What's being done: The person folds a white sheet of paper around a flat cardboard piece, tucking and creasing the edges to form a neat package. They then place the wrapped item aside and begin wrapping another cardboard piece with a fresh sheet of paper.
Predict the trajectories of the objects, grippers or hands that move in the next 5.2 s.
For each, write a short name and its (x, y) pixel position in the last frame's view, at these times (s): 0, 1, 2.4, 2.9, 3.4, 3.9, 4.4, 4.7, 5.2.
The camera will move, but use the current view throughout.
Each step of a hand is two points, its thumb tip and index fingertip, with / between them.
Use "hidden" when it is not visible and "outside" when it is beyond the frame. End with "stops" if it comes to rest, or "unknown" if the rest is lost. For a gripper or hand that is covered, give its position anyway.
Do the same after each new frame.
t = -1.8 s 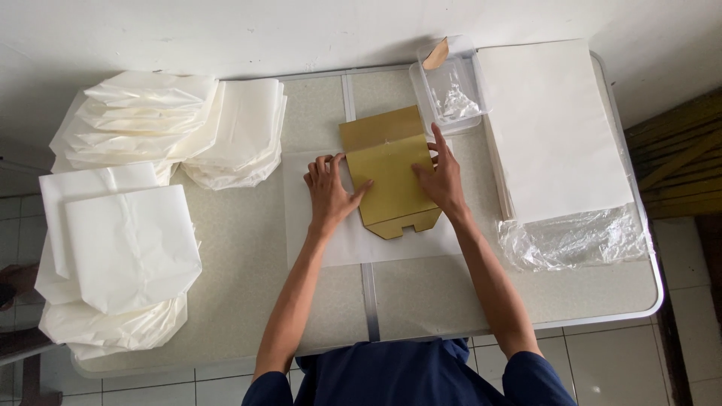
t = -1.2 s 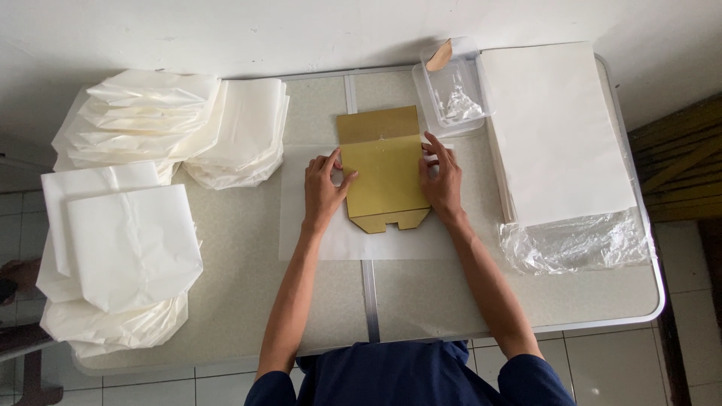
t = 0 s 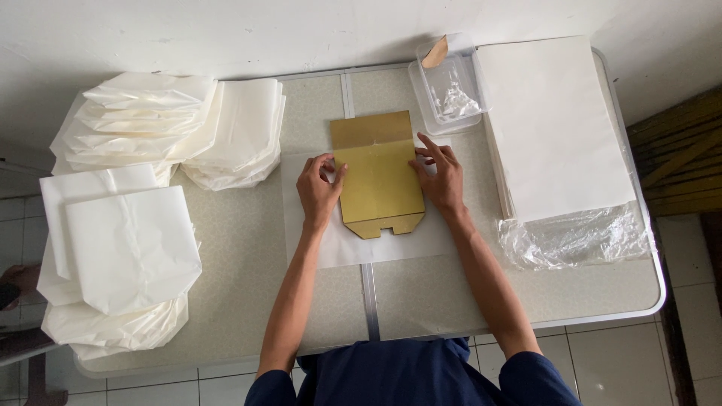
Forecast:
left hand: (345, 166)/(333, 158) (345, 167)/(333, 158) (345, 166)/(332, 158) (343, 166)/(332, 159) (343, 167)/(332, 158) (361, 180)/(355, 156) (382, 189)/(388, 173) stops
right hand: (413, 161)/(419, 134) (410, 162)/(417, 135) (406, 166)/(415, 136) (406, 166)/(415, 138) (409, 164)/(416, 136) (409, 163)/(414, 140) (447, 149)/(445, 134) (454, 145)/(455, 132) (435, 153)/(433, 125)

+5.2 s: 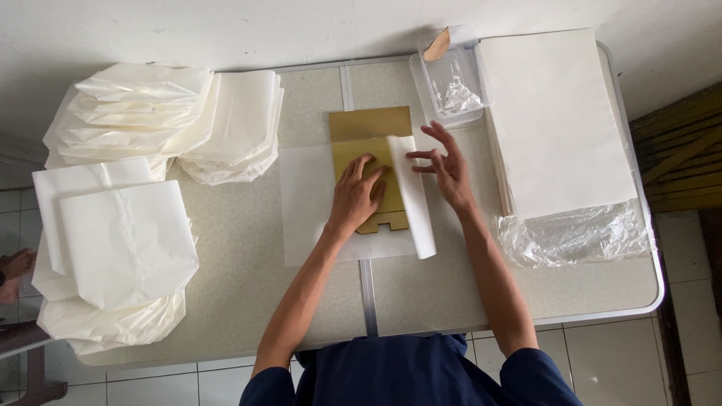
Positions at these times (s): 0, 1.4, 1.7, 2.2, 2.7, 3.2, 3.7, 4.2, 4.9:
left hand: (381, 183)/(386, 169) (399, 158)/(387, 151) (401, 158)/(400, 138) (405, 160)/(412, 141) (407, 164)/(411, 145) (404, 159)/(410, 144) (411, 165)/(412, 142) (411, 167)/(411, 142) (397, 163)/(402, 139)
right hand: (435, 149)/(433, 121) (396, 175)/(421, 128) (398, 174)/(419, 129) (401, 182)/(415, 141) (408, 232)/(421, 202) (418, 264)/(421, 234) (420, 185)/(429, 155) (410, 151)/(425, 121) (409, 151)/(422, 119)

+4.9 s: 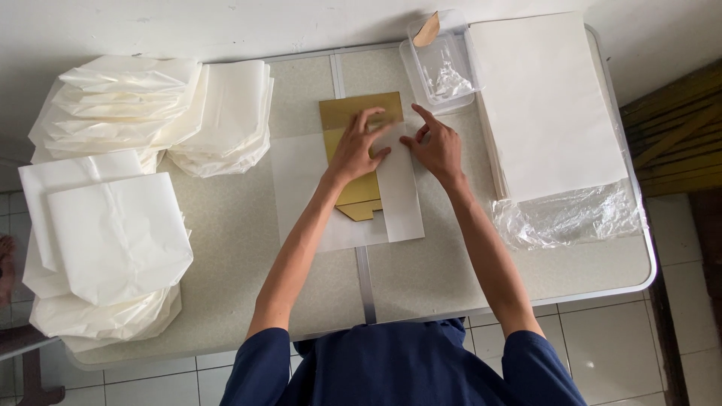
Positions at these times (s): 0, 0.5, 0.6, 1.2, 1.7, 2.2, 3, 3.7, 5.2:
left hand: (390, 151)/(394, 126) (384, 149)/(401, 135) (382, 148)/(401, 135) (380, 149)/(398, 130) (400, 179)/(390, 153) (403, 206)/(391, 162) (391, 195)/(385, 167) (393, 190)/(385, 161) (389, 185)/(384, 163)
right hand: (402, 138)/(414, 105) (409, 182)/(418, 120) (410, 199)/(421, 135) (416, 243)/(429, 167) (406, 190)/(417, 143) (398, 147)/(407, 118) (395, 149)/(400, 120) (412, 134)/(410, 107) (422, 105)/(442, 83)

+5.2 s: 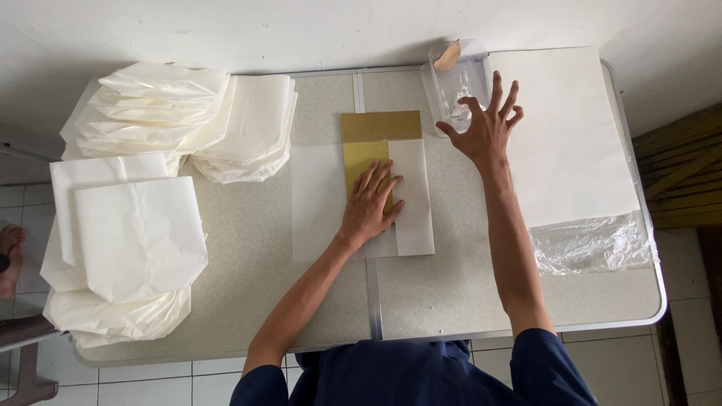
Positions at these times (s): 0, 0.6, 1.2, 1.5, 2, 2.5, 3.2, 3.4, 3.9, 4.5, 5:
right hand: (438, 126)/(459, 106) (440, 128)/(465, 95) (406, 160)/(393, 146) (410, 162)/(393, 152) (413, 165)/(393, 152) (407, 170)/(392, 156) (414, 162)/(391, 149) (416, 167)/(391, 162) (425, 143)/(397, 128) (420, 145)/(393, 143) (425, 160)/(394, 167)

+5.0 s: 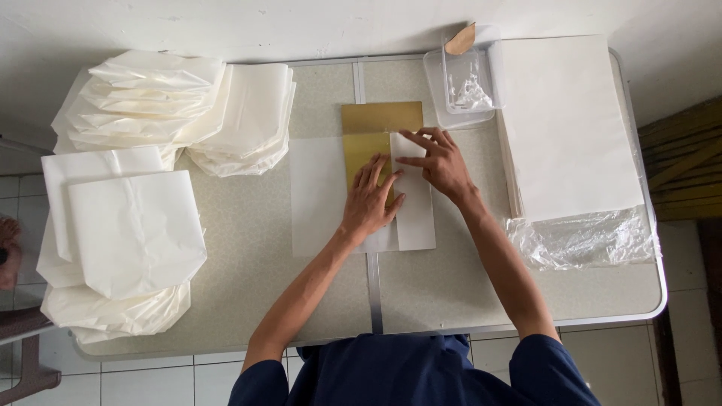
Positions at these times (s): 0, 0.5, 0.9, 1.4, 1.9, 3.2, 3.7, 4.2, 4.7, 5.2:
gold cardboard template: (386, 164) (384, 162) (382, 161) (382, 161) (382, 160) (387, 155) (387, 147) stops
white sheet of paper: (369, 192) (367, 191) (368, 190) (368, 190) (367, 190) (374, 185) (371, 176) stops
left hand: (404, 195)/(400, 175) (403, 196)/(400, 174) (402, 204)/(400, 172) (403, 206)/(395, 178) (404, 206)/(397, 176) (406, 199)/(397, 167) stops
right hand: (428, 153)/(396, 160) (427, 149)/(392, 157) (425, 160)/(399, 143) (401, 157)/(390, 141) (415, 161)/(397, 148) (442, 117)/(467, 94) (444, 113)/(458, 91) (415, 155)/(402, 152) (423, 153)/(399, 155) (428, 153)/(400, 158)

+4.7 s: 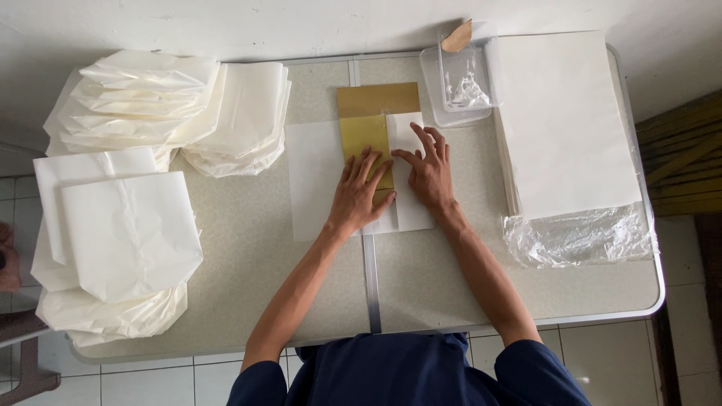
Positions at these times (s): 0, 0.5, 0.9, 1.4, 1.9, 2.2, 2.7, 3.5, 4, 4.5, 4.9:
right hand: (420, 152)/(396, 154) (424, 152)/(396, 157) (424, 151)/(397, 155) (423, 152)/(398, 161) (431, 147)/(409, 146) (424, 149)/(411, 138) (413, 153)/(405, 137) (453, 110)/(467, 95) (426, 126)/(422, 115) (413, 155)/(396, 161) (416, 154)/(395, 157)

